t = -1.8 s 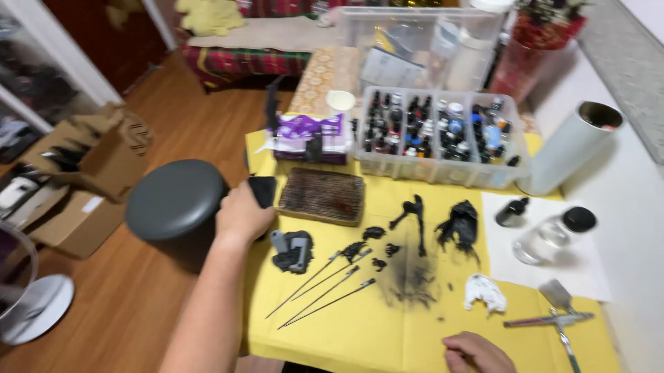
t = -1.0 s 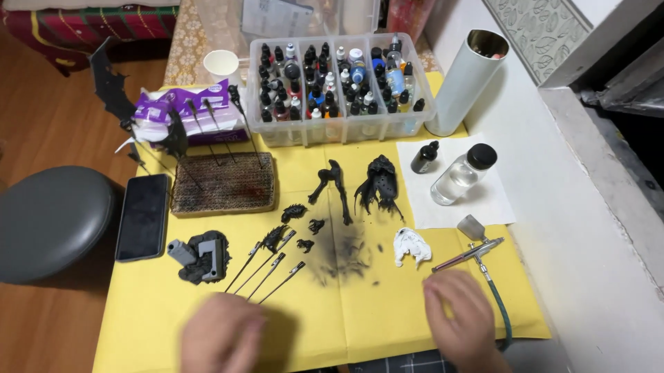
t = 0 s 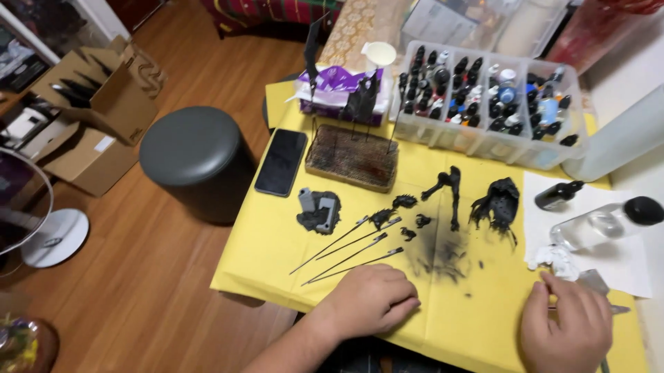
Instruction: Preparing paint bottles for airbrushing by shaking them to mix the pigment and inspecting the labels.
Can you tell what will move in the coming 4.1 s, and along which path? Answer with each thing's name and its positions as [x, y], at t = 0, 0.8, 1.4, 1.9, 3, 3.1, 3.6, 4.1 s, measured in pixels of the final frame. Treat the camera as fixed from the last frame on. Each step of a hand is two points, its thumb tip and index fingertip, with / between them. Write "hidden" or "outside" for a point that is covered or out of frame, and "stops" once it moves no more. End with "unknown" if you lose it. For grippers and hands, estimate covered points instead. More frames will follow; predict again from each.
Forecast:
single alligator clip stick: [330, 245] [345, 216] [517, 329] [548, 255] [463, 226] [466, 226] stops
small spiky black model part: [382, 217] [382, 217] [382, 217] [385, 210] [433, 180] [432, 183] [426, 183] [433, 186]
left hand: [416, 302]/[408, 303] [320, 239]/[330, 236] [418, 274]/[411, 280] [386, 216]/[372, 217] [433, 185]/[434, 180] [433, 187]/[422, 183] [429, 181]/[423, 174] [436, 195]/[437, 174]
right hand: [549, 283]/[544, 276] [496, 308]/[497, 311] [543, 333]/[537, 330] [566, 243]/[545, 236] [465, 223]/[461, 222] [469, 221]/[464, 221] [473, 221]/[461, 224] [470, 218]/[457, 224]

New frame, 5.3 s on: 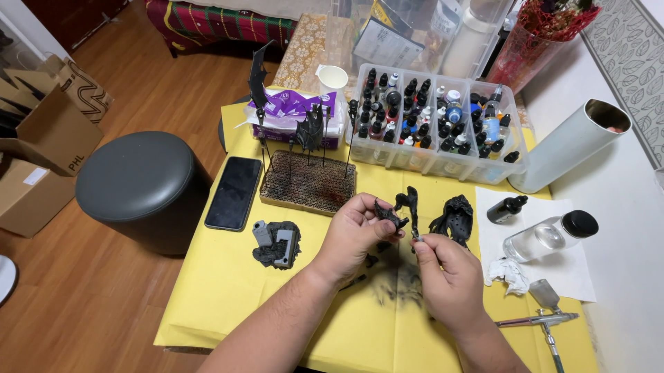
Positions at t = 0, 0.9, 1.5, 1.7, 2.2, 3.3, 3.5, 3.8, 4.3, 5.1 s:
single alligator clip stick: [422, 249] [420, 250] [425, 245] [433, 244] [435, 256] [445, 256] [448, 260] [449, 260] [444, 256] [441, 261]
small spiky black model part: [389, 216] [396, 219] [388, 212] [392, 218] [406, 240] [411, 232] [412, 231] [412, 230] [411, 234] [411, 238]
left hand: [394, 224]/[386, 209] [397, 226]/[402, 201] [386, 212]/[385, 203] [393, 221]/[389, 204] [402, 232]/[414, 231] [396, 225]/[406, 220] [403, 238]/[408, 222] [403, 236]/[407, 222] [405, 239]/[406, 220] [411, 246]/[412, 232]
right hand: [421, 246]/[415, 249] [416, 247]/[409, 244] [428, 242]/[416, 245] [429, 239]/[419, 239] [415, 241]/[412, 231] [432, 236]/[427, 230] [431, 241]/[430, 229] [431, 241]/[431, 231] [425, 239]/[422, 232] [432, 243]/[422, 231]

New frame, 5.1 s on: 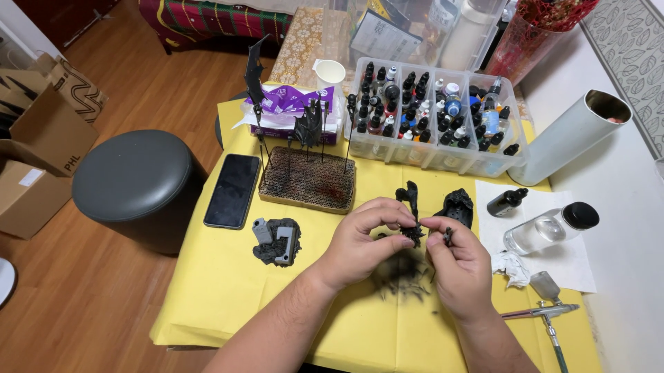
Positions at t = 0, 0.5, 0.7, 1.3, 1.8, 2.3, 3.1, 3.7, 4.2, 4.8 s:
single alligator clip stick: [442, 254] [439, 260] [439, 259] [447, 248] [455, 247] [452, 255] [415, 249] [338, 285] [322, 302] [333, 305]
bunch of alligator clip sticks: hidden hidden hidden [338, 278] [338, 278] [326, 284] [281, 303] [265, 300] [283, 297] [281, 305]
small spiky black model part: [412, 232] [413, 236] [413, 235] [344, 230] [345, 233] [334, 239] stops
left hand: [412, 240]/[412, 226] [412, 239]/[413, 228] [410, 237]/[413, 228] [337, 241]/[336, 234] [338, 241]/[336, 236] [297, 295]/[309, 289] [264, 307]/[276, 297] [238, 298]/[253, 295] [268, 298]/[280, 295] [293, 291]/[302, 289]
right hand: [433, 237]/[423, 224] [432, 236]/[424, 235] [434, 235]/[424, 237] [455, 238]/[446, 227] [460, 233]/[459, 224] [482, 229]/[483, 227] [436, 252]/[452, 248] [355, 291]/[349, 289] [333, 304]/[329, 299] [331, 339]/[341, 333]

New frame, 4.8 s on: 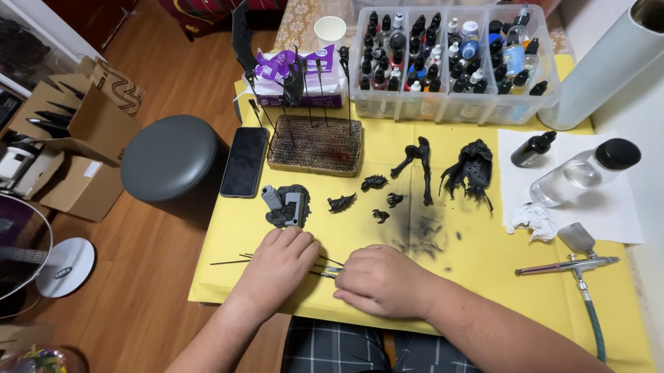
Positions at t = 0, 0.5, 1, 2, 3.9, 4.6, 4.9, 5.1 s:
single alligator clip stick: [336, 263] [325, 253] [317, 246] hidden hidden hidden hidden hidden
bunch of alligator clip sticks: [296, 266] [285, 265] [293, 261] [281, 245] [257, 237] stops
left hand: [303, 252]/[311, 250] [275, 268]/[276, 264] [276, 261]/[286, 253] [261, 248]/[275, 242] [305, 309]/[312, 319] [411, 194]/[390, 204] [411, 190]/[386, 203] [409, 189]/[388, 202]
right hand: [334, 294]/[345, 289] [347, 264]/[350, 260] [348, 259]/[338, 252] [341, 265]/[338, 265] [455, 277]/[454, 283] [401, 57]/[397, 60] [372, 75]/[385, 78] [369, 73]/[380, 79]

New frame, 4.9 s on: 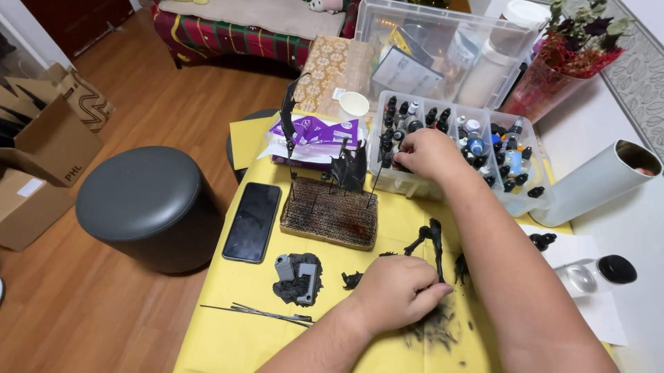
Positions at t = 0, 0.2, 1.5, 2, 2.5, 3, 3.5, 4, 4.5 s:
red paint bottle with grey label: [400, 161] [399, 158] [419, 128] [441, 196] [436, 253] [485, 254] [486, 308] [478, 311] [476, 313]
left hand: [448, 287]/[418, 296] [446, 286]/[419, 294] [437, 275]/[413, 286] [414, 249]/[420, 233] [436, 279]/[421, 252] [417, 261]/[422, 249] [423, 268]/[427, 264] [423, 271]/[426, 271] [426, 270]/[428, 270]
right hand: [395, 157]/[406, 162] [394, 156]/[403, 163] [427, 112]/[439, 126] [472, 190]/[460, 176] [456, 255]/[452, 234] [514, 250]/[507, 234] [498, 306]/[495, 288] [495, 320]/[487, 298] [489, 190]/[480, 180]

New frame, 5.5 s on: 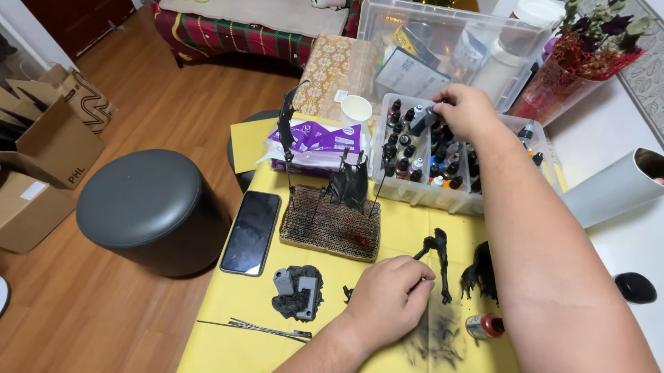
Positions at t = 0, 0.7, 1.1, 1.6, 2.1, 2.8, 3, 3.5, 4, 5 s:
grey paint bottle with black cap: [423, 120] [405, 129] hidden hidden hidden hidden hidden hidden hidden hidden
red paint bottle with white label: hidden hidden hidden hidden [393, 120] [464, 206] [446, 281] [440, 286] [442, 282] [429, 94]
left hand: [428, 283]/[430, 284] [426, 282]/[429, 283] [425, 281]/[428, 283] [426, 282]/[428, 283] [421, 282]/[423, 281] [434, 283]/[419, 236] [445, 299]/[446, 267] [424, 274]/[450, 280] [426, 276]/[443, 271] [424, 275]/[431, 271]
right hand: [438, 107]/[434, 104] [412, 130]/[408, 126] [425, 127]/[417, 124] [421, 103]/[415, 103] [410, 105]/[401, 113] [507, 193]/[489, 185] [480, 269]/[470, 264] [468, 258]/[457, 257] [456, 267]/[448, 265] [437, 91]/[438, 85]

